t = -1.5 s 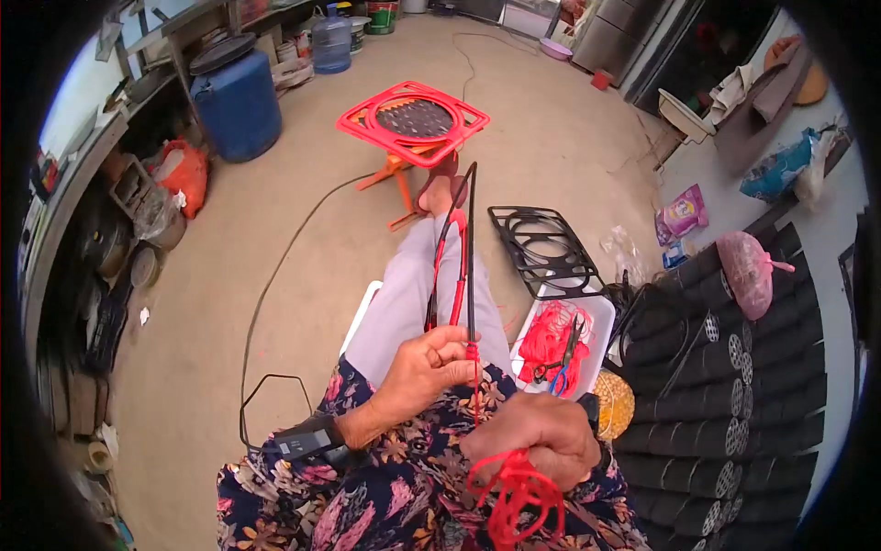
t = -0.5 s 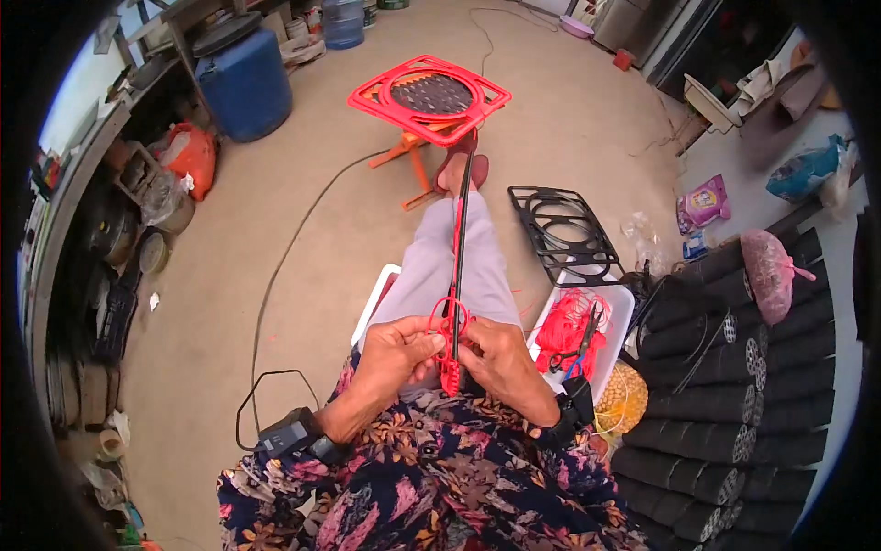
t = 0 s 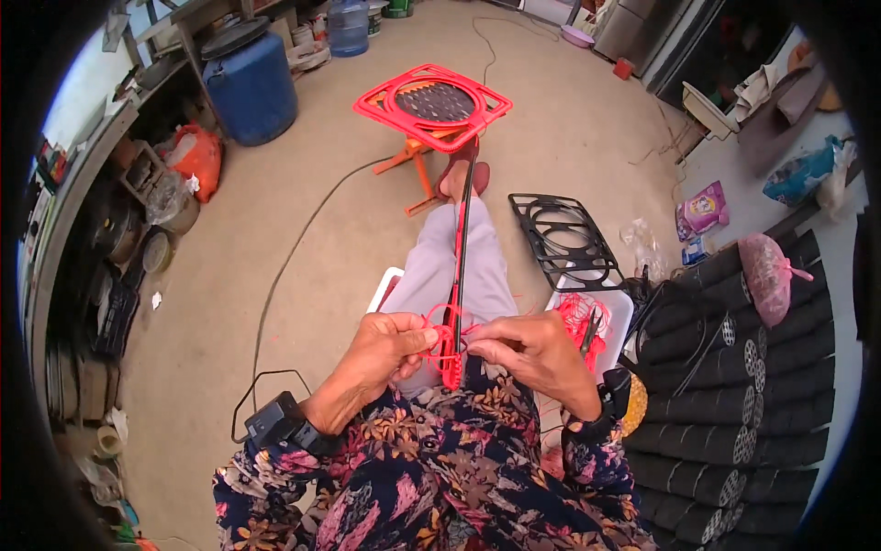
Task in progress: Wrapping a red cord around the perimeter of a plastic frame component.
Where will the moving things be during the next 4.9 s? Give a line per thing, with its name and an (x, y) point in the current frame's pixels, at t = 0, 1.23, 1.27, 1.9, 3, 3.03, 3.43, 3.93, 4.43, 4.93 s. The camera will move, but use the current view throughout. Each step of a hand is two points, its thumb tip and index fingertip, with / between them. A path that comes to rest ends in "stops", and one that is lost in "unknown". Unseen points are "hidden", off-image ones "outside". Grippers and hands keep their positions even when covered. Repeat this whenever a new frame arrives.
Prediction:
red cord bundle: (443, 337) (555, 477) (543, 485) (456, 291) (397, 291) (395, 295) (441, 332) (503, 317) (768, 391) (769, 303)
black plastic frame partly wrapped in red: (458, 269) (480, 266) (478, 265) (485, 275) (485, 275) (485, 275) (485, 275) (485, 275) (474, 268) (463, 276)
left hand: (433, 330)/(430, 343) (488, 374)/(490, 330) (486, 375)/(488, 330) (457, 299)/(462, 275) (375, 268)/(380, 265) (371, 279)/(376, 278) (448, 329)/(453, 324) (448, 333)/(452, 325) (481, 368)/(476, 333) (479, 345)/(473, 329)
right hand: (478, 351)/(477, 340) (562, 482)/(536, 465) (564, 478)/(537, 462) (470, 303)/(487, 286) (534, 312)/(525, 298) (544, 310)/(537, 294) (505, 346)/(498, 330) (525, 327)/(524, 315) (752, 400)/(688, 435) (728, 306)/(662, 392)

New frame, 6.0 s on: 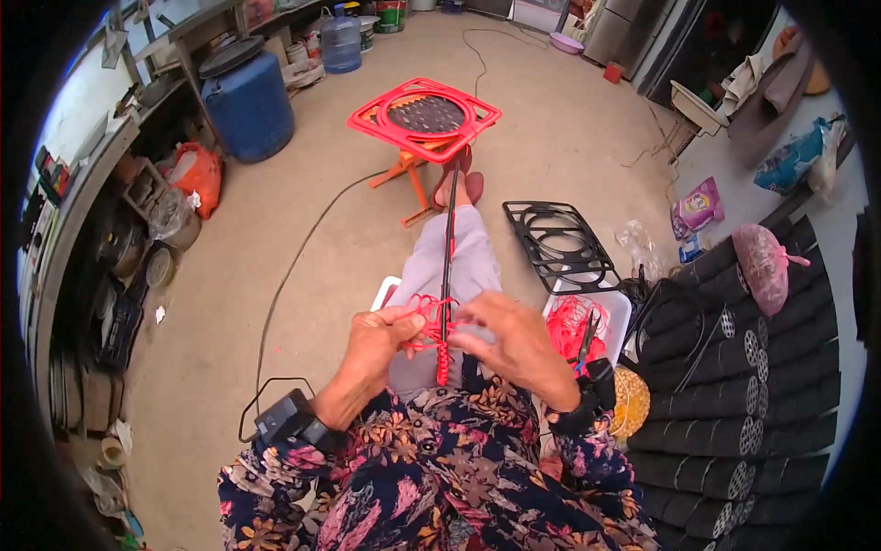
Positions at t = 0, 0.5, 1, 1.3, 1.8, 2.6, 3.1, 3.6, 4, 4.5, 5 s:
red cord bundle: (432, 317) (437, 304) (648, 372) (603, 535) (452, 254) (420, 287) (441, 316) (514, 356) (454, 494) (503, 266) (439, 321)
black plastic frame partly wrapped in red: (447, 269) (447, 269) (458, 272) (465, 267) (459, 275) (459, 275) (452, 267) (466, 272) (463, 270) (450, 276) (445, 270)
left hand: (421, 318)/(428, 323) (422, 306)/(437, 309) (471, 369)/(472, 331) (477, 363)/(475, 331) (413, 296)/(413, 266) (403, 287)/(406, 288) (432, 344)/(440, 337) (467, 365)/(468, 336) (462, 362)/(461, 334) (417, 298)/(421, 310) (432, 334)/(434, 334)
right hand: (457, 340)/(464, 330) (461, 322)/(461, 313) (680, 393)/(649, 348) (642, 526)/(593, 517) (465, 275)/(468, 264) (455, 330)/(455, 316) (453, 338)/(451, 328) (540, 342)/(516, 332) (459, 498)/(432, 464) (519, 291)/(529, 276) (439, 338)/(450, 333)

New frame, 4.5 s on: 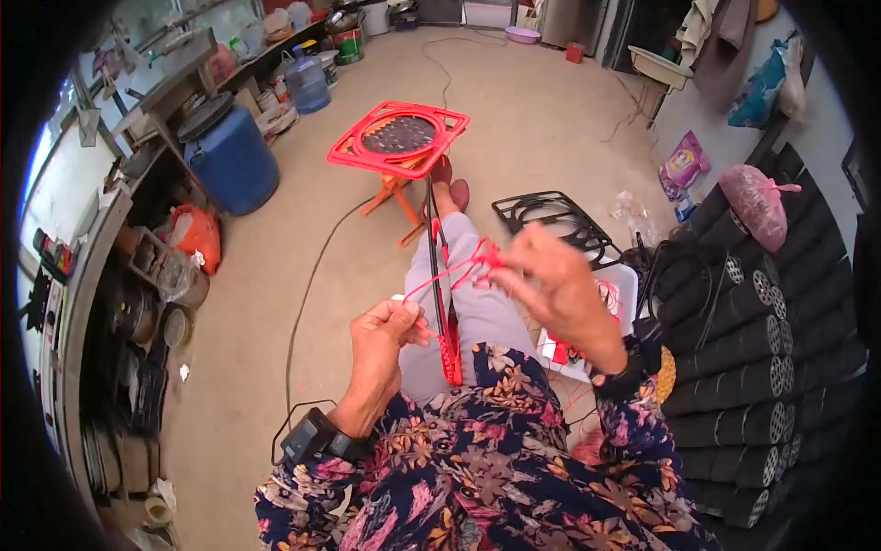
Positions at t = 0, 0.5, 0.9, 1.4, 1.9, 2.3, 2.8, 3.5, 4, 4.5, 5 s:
red cord bundle: (485, 260) (441, 325) (435, 339) (423, 341) (486, 299) (518, 378) (452, 269) (425, 309) (408, 278) (448, 329) (473, 313)
left hand: (414, 306)/(420, 316) (436, 338)/(438, 338) (430, 336)/(429, 346) (419, 322)/(423, 338) (468, 361)/(475, 337) (475, 353)/(465, 322) (447, 330)/(439, 301) (402, 305)/(407, 301) (388, 277)/(390, 269) (449, 331)/(449, 327) (426, 328)/(430, 315)
right hand: (502, 280)/(508, 264) (443, 340)/(453, 334) (453, 344)/(462, 333) (435, 338)/(426, 319) (507, 286)/(498, 288) (523, 345)/(515, 347) (480, 276)/(481, 281) (464, 315)/(461, 313) (462, 323)/(453, 296) (462, 336)/(459, 327) (487, 310)/(489, 304)

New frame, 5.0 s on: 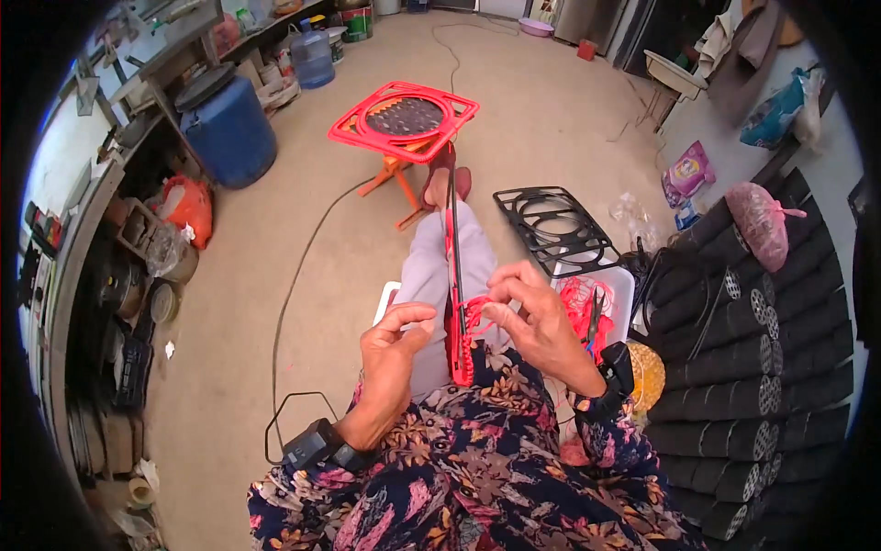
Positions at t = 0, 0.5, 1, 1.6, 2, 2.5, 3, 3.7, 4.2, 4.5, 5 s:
red cord bundle: (478, 311) (421, 448) (447, 340) (426, 312) (419, 334) (419, 329) (489, 316) (450, 446) (518, 260) (551, 244) (565, 244)
black plastic frame partly wrapped in red: (456, 273) (446, 276) (439, 276) (432, 277) (438, 272) (441, 275) (441, 275) (449, 273) (451, 264) (442, 274) (442, 274)
left hand: (427, 324)/(431, 310) (467, 351)/(468, 329) (443, 324)/(440, 318) (416, 314)/(419, 320) (417, 325)/(416, 327) (413, 310)/(410, 307) (430, 320)/(437, 318) (459, 339)/(474, 322) (475, 342)/(473, 333) (460, 332)/(452, 339) (449, 332)/(442, 341)
right hand: (493, 310)/(495, 303) (430, 437)/(435, 418) (473, 335)/(479, 326) (439, 328)/(438, 328) (435, 335)/(434, 325) (426, 332)/(430, 314) (507, 306)/(500, 302) (473, 449)/(472, 427) (546, 242)/(528, 227) (576, 217)/(563, 209) (581, 234)/(577, 229)

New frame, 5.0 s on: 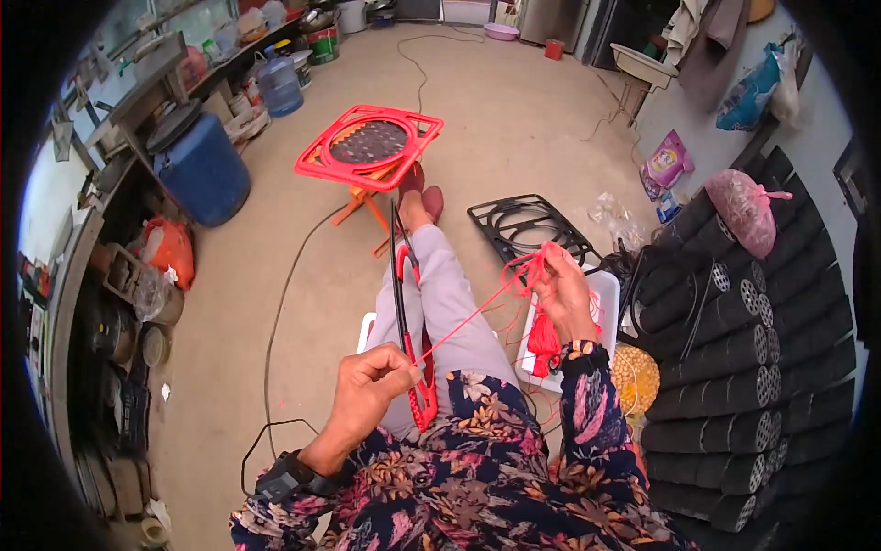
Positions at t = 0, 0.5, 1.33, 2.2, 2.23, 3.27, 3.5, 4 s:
red cord bundle: (531, 267) (536, 282) (436, 347) (479, 320) (480, 317) (377, 306) (391, 321) (411, 346)
left hand: (417, 372)/(410, 381) (404, 360)/(401, 371) (395, 333)/(402, 337) (394, 326)/(403, 332) (401, 331)/(409, 337) (372, 307)/(378, 301) (370, 329)/(374, 332) (418, 373)/(428, 374)
right hand: (551, 251)/(547, 245) (552, 270)/(551, 266) (460, 341)/(445, 324) (505, 318)/(496, 319) (511, 314)/(502, 316) (392, 305)/(385, 290) (438, 307)/(435, 288) (425, 373)/(424, 357)

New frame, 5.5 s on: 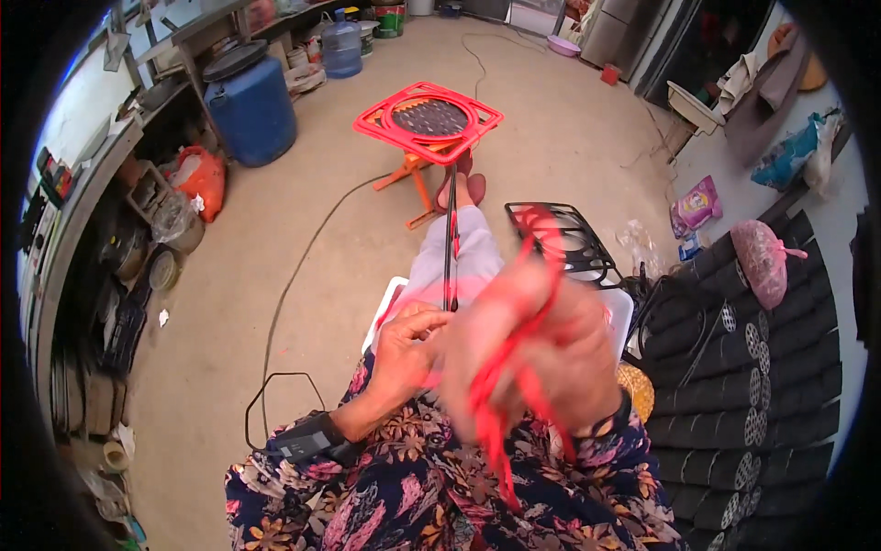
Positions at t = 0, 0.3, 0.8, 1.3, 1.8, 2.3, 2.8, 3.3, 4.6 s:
red cord bundle: (516, 358) (540, 251) (455, 323) (422, 315) (521, 270) (554, 461) (652, 270) (454, 344) (470, 313)
left hand: (456, 333)/(456, 309) (419, 300)/(430, 309) (438, 325)/(439, 330) (418, 308)/(414, 308) (409, 289)/(418, 297) (470, 348)/(478, 321) (459, 321)/(456, 320) (429, 326)/(429, 326) (439, 317)/(437, 319)
right hand: (494, 360)/(459, 315) (533, 253)/(535, 250) (452, 332)/(453, 328) (502, 312)/(500, 299) (526, 291)/(516, 280) (587, 490)/(545, 470) (653, 275)/(623, 298) (453, 344)/(458, 349) (493, 327)/(492, 325)

